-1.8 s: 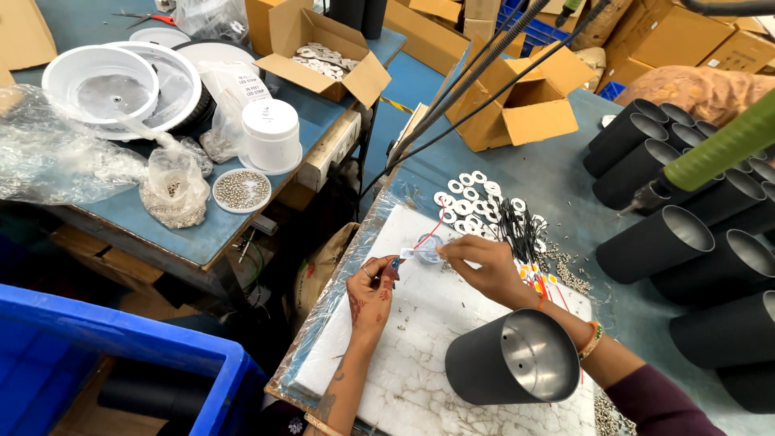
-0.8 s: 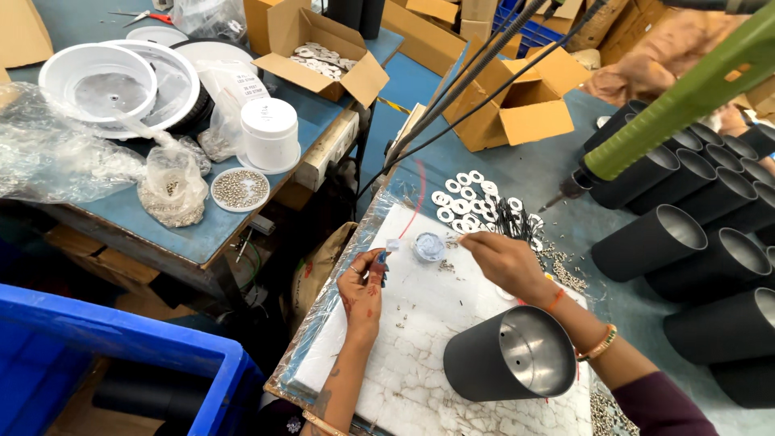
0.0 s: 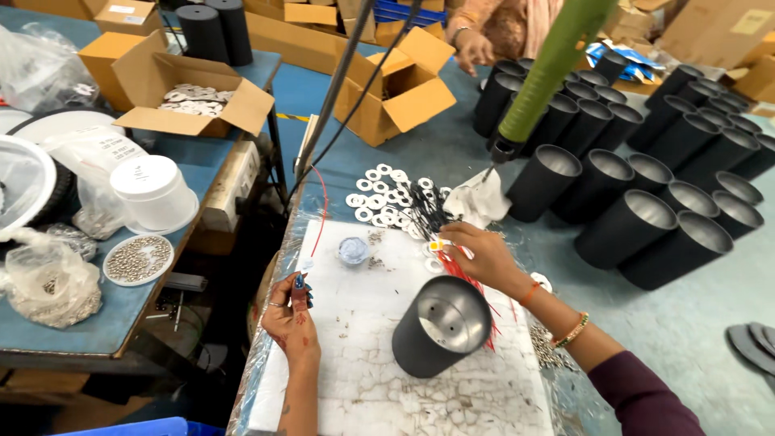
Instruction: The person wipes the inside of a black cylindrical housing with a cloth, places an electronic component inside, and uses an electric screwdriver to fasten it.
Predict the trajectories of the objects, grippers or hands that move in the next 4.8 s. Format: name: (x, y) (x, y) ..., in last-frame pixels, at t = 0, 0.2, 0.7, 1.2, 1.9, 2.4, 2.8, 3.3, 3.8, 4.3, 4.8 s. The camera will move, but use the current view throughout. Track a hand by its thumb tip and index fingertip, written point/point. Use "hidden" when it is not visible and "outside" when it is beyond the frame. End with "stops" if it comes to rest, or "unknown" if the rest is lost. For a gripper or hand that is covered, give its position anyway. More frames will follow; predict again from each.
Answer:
LED chip with red and black wires: (308, 265) (327, 278) (339, 342) (358, 339) (355, 345) stops
white wiping cloth: (477, 200) (477, 200) (470, 203) (498, 211) (528, 307) (383, 376) (373, 370) (359, 386) (380, 376) (383, 378) (395, 386)
thin paste applicator: (437, 234) (481, 236) hidden hidden hidden hidden hidden hidden hidden hidden hidden
left hand: (301, 284)/(302, 275) (315, 295)/(316, 287) (324, 359)/(324, 343) (336, 356)/(344, 335) (331, 354)/(328, 328) (366, 397)/(376, 346) (352, 393)/(363, 347) (323, 358)/(356, 329) (373, 370)/(395, 347) (343, 367)/(381, 333) (379, 371)/(395, 346)
right hand: (449, 249)/(442, 238) (484, 244)/(480, 234) (473, 212)/(482, 196) (529, 191)/(529, 189) (576, 287)/(579, 279) (431, 389)/(395, 363) outside/(362, 380) outside/(357, 423) outside/(381, 360) outside/(385, 347) outside/(381, 409)

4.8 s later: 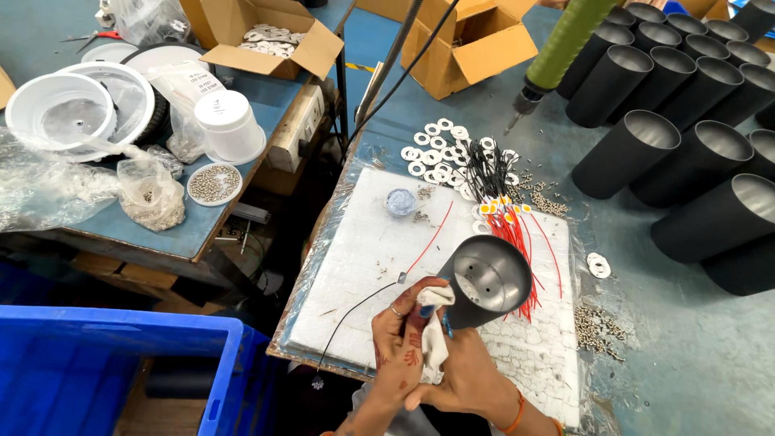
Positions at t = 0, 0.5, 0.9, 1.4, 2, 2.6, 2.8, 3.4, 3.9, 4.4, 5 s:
white wiping cloth: (434, 320) (416, 315) (414, 325) (421, 326) (406, 328) (413, 304) (409, 303) (404, 297) (454, 324) (425, 322) (382, 308)
left hand: (421, 303)/(439, 285) (400, 296)/(423, 298) (407, 302)/(418, 302) (410, 302)/(436, 281) (401, 303)/(412, 307) (408, 311)/(422, 303) (400, 306)/(413, 299) (387, 295)/(411, 284) (428, 337)/(437, 297) (413, 341)/(408, 307) (364, 316)/(373, 292)
right hand: (403, 409)/(418, 341) (400, 420)/(426, 350) outside/(420, 368) (499, 347)/(416, 310) (411, 422)/(426, 383) (404, 412)/(429, 353) (412, 418)/(435, 366) (537, 306)/(438, 294) (449, 300)/(392, 281) (420, 326)/(400, 270) (456, 308)/(398, 272)

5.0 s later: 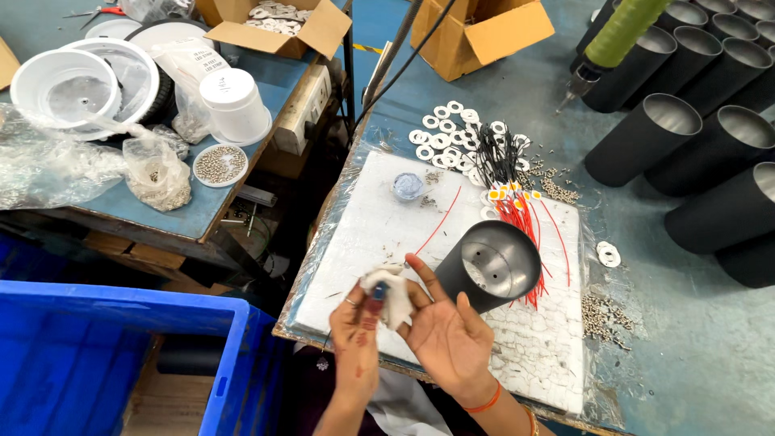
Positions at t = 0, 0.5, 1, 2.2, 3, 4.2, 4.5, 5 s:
white wiping cloth: (390, 294) (393, 290) (390, 294) (408, 294) (568, 274) (533, 299) (461, 335) (417, 315)
left hand: (373, 302)/(381, 279) (389, 302)/(394, 281) (391, 296)/(393, 281) (388, 305)/(410, 275) (335, 289)/(387, 260) (324, 338)/(415, 289) (388, 385)/(459, 346) (398, 326)/(404, 301)
right hand: (466, 295)/(407, 259) (406, 390)/(417, 299) (408, 383)/(405, 314) (428, 333)/(441, 292) (564, 283)/(587, 261) (527, 289)/(519, 270) (461, 334)/(460, 311) (438, 345)/(431, 287)

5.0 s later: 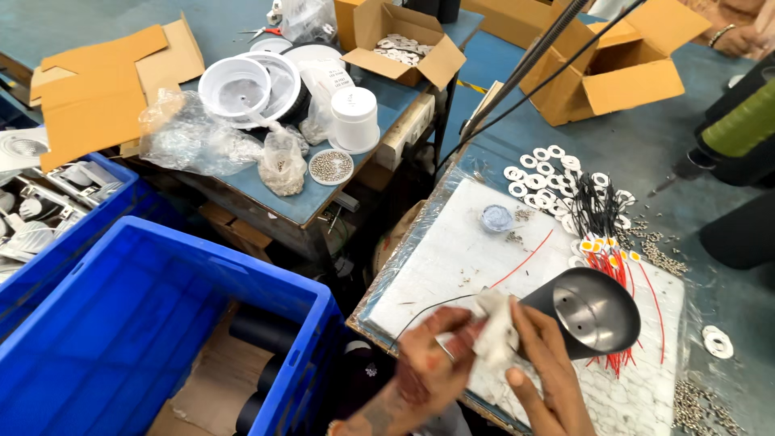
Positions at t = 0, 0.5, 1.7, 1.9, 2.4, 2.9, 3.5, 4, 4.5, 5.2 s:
LED chip with red and black wires: (489, 286) (489, 286) (489, 286) (489, 286) (494, 278) (510, 248) (511, 263) (520, 270) (589, 306) (598, 290)
black cylindrical housing: (579, 315) (579, 315) (579, 315) (579, 315) (579, 315) (581, 312) (567, 345) (570, 329) (578, 331) (578, 331)
white wiping cloth: (494, 333) (280, 150) (288, 163) stops
left hand: (472, 339)/(485, 315) (278, 166)/(274, 145) (361, 224)/(363, 219) (467, 297)/(469, 281) (466, 289)/(474, 284) (468, 268)/(473, 254) (469, 284)/(474, 271) (476, 292)/(481, 278) (540, 326)/(537, 325) (496, 295)/(513, 279)
right hand: (512, 366)/(513, 310) (530, 383)/(544, 340) (643, 369)/(632, 375) (722, 331)/(714, 332) (708, 313)/(707, 306) (542, 359)/(627, 277) (516, 367)/(609, 326) (550, 383)/(583, 295) (626, 336)/(647, 312) (686, 328)/(694, 329)

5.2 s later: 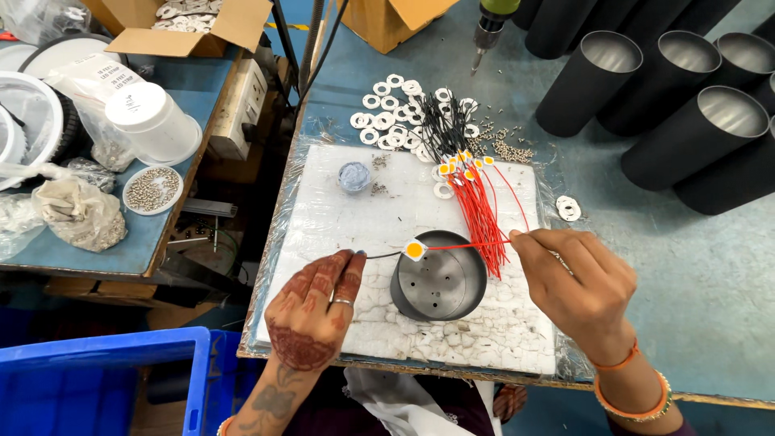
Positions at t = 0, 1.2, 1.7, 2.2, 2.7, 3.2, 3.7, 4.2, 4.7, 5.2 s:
LED chip with red and black wires: (414, 249) (465, 284) (475, 279) (490, 279) (488, 272) (494, 274) (495, 275) (447, 271) (458, 268) (454, 259)
left hand: (348, 277)/(356, 255) (394, 287)/(404, 267) (401, 281)/(415, 258) (402, 293)/(428, 253) (413, 278)/(430, 246) (417, 283)/(436, 248) (424, 267)/(441, 250) (403, 279)/(410, 266) (407, 286)/(424, 270) (408, 276)/(418, 272)
right hand: (520, 237)/(523, 238) (486, 275)/(475, 260) (491, 281)/(475, 266) (485, 283)/(471, 267) (478, 277)/(467, 267) (481, 279)/(469, 268) (479, 280)/(470, 269) (481, 269)/(467, 261) (472, 276)/(467, 266) (471, 276)/(472, 254)

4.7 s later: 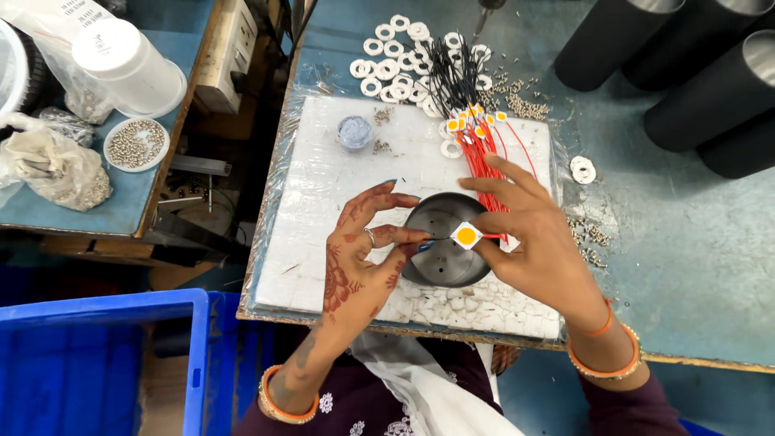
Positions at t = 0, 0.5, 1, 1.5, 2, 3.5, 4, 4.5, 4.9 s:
LED chip with red and black wires: (466, 235) (465, 225) (450, 233) (447, 230) (455, 224) (446, 259) (447, 270) (439, 259) (437, 265)
black cylindrical housing: (447, 240) (447, 240) (447, 240) (447, 240) (447, 240) (446, 271) (444, 273) (436, 272) (436, 272)
left hand: (411, 254)/(429, 237) (412, 243)/(423, 239) (405, 246)/(412, 245) (393, 243)/(400, 241) (421, 236)/(429, 235) (422, 271)/(426, 268) (416, 285)/(429, 279) (404, 278)/(420, 264) (403, 285)/(409, 268)
right hand: (480, 242)/(476, 232) (480, 243)/(482, 219) (467, 241)/(468, 232) (474, 239)/(474, 229) (476, 240)/(476, 232) (465, 267)/(465, 259) (468, 273)/(465, 263) (436, 274)/(442, 243) (447, 275)/(438, 258)

